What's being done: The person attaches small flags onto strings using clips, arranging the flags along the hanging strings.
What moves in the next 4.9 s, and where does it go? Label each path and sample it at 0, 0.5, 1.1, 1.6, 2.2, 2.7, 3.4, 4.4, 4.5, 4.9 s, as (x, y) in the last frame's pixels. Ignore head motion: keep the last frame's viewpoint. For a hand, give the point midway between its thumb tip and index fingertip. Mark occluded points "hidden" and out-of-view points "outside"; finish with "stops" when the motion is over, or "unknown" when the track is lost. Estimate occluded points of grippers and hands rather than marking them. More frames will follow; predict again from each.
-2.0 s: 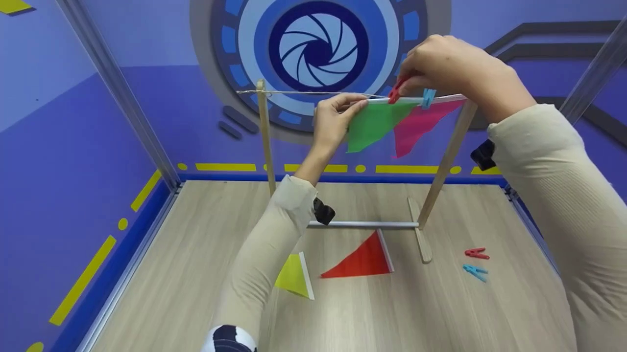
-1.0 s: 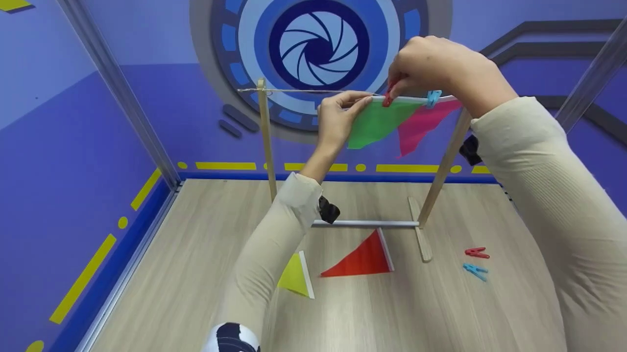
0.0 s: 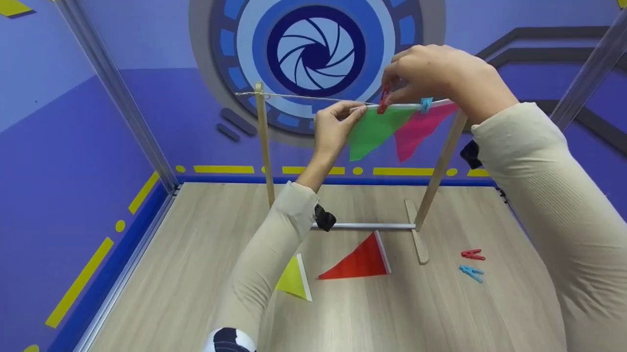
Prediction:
yellow triangular flag: (294, 279) (294, 279) (294, 279) (294, 279) (294, 279) (294, 279) (294, 279) (276, 274) stops
left hand: (369, 111) (365, 115) (348, 124) (337, 147) (321, 187) (311, 234) (308, 268) (310, 287) stops
right hand: (391, 104) (390, 102) (401, 113) (417, 134) (432, 179) (453, 226) (482, 264) (477, 279) stops

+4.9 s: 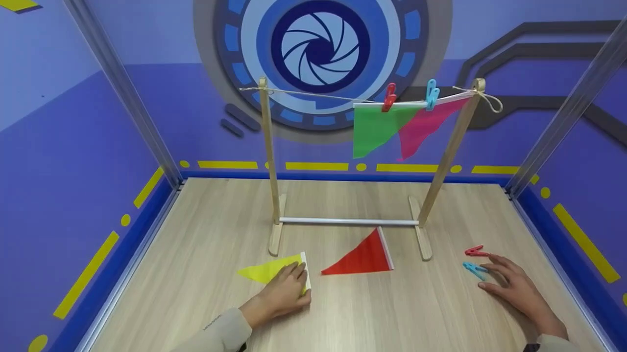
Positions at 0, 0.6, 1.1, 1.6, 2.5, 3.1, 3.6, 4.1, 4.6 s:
yellow triangular flag: (278, 269) (277, 272) (279, 266) (278, 263) (288, 264) (296, 251) (307, 234) (320, 221) (324, 203)
blue clothespin: (475, 269) (475, 269) (475, 269) (475, 269) (478, 269) (484, 244) (472, 230) (451, 218) (427, 205)
left hand: (311, 283) (314, 283) (311, 278) (305, 264) (299, 259) (297, 244) (303, 230) (308, 212) (313, 192)
right hand: (481, 278) (481, 277) (481, 277) (481, 276) (482, 272) (487, 249) (475, 235) (455, 223) (433, 211)

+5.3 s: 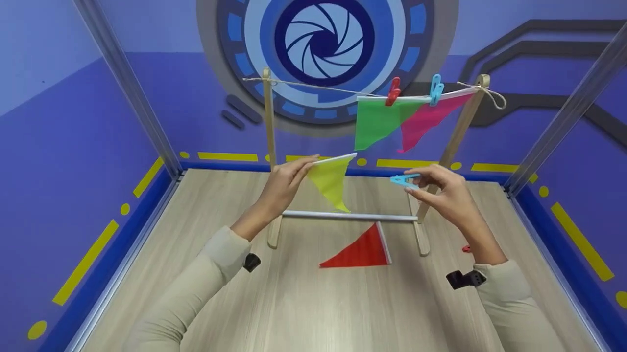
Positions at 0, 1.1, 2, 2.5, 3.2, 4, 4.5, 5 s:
yellow triangular flag: (331, 177) (347, 132) (350, 127) stops
blue clothespin: (405, 181) (392, 114) (374, 90) (371, 90) (367, 91) (366, 93) (361, 93) (360, 94)
left hand: (320, 166) (329, 114) (331, 102) (331, 99) (336, 100) stops
right hand: (410, 187) (399, 118) (382, 94) (378, 92) (373, 95) (373, 98) (367, 96) (367, 98)

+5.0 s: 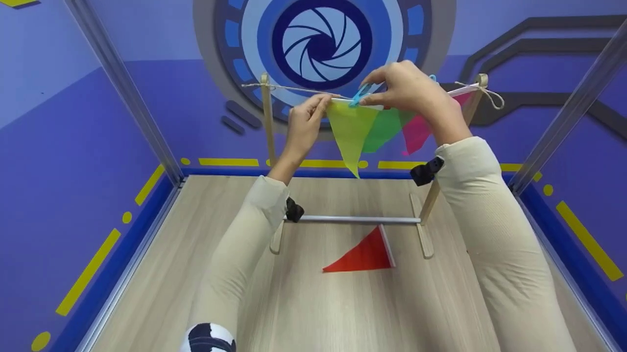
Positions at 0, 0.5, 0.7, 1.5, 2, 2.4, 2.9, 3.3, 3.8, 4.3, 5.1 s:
left hand: (337, 102) (336, 105) (335, 107) (308, 141) (318, 180) (330, 206) (346, 227) (364, 241) (383, 250) (394, 255) (400, 255)
right hand: (365, 101) (371, 94) (380, 98) (411, 176) (420, 204) (424, 218) (436, 229) (444, 236) (456, 242) (465, 243) (481, 250)

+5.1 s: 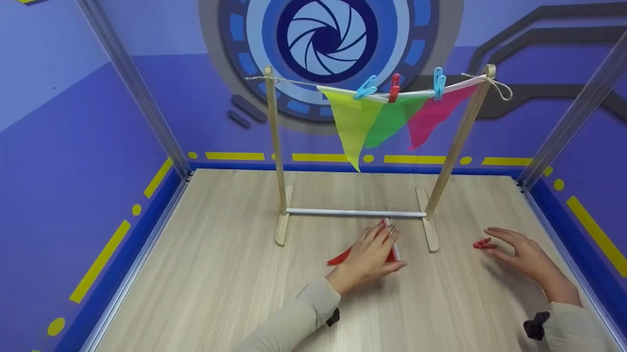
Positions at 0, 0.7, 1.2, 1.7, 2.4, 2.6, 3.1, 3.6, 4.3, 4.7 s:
red triangular flag: (386, 250) (372, 248) (370, 246) (364, 242) (360, 238) (360, 237) (361, 237) (358, 236) (352, 233) (344, 232)
left hand: (404, 249) (402, 250) (400, 254) (395, 255) (391, 254) (388, 252) (387, 252) (387, 251) (387, 240) (385, 237)

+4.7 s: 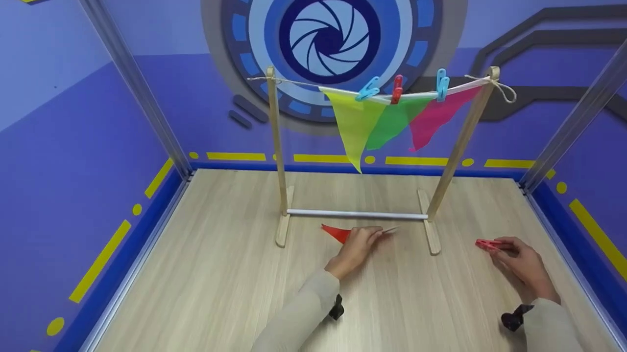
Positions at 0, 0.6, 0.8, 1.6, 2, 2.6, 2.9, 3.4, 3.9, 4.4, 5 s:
red triangular flag: (346, 235) (348, 233) (352, 232) (358, 218) (354, 213) (346, 201) (340, 191) (332, 174) (326, 150) (322, 130) (319, 115)
red clothespin: (489, 244) (486, 247) (483, 244) (462, 221) (450, 212) (430, 196) (422, 187) (413, 166) (395, 139) (373, 109) (362, 82)
left hand: (386, 239) (386, 234) (383, 231) (362, 217) (357, 211) (347, 198) (344, 187) (336, 167) (326, 140) (323, 119) (318, 102)
right hand: (494, 248) (491, 250) (488, 248) (468, 226) (457, 217) (438, 202) (431, 194) (423, 172) (405, 145) (385, 115) (371, 87)

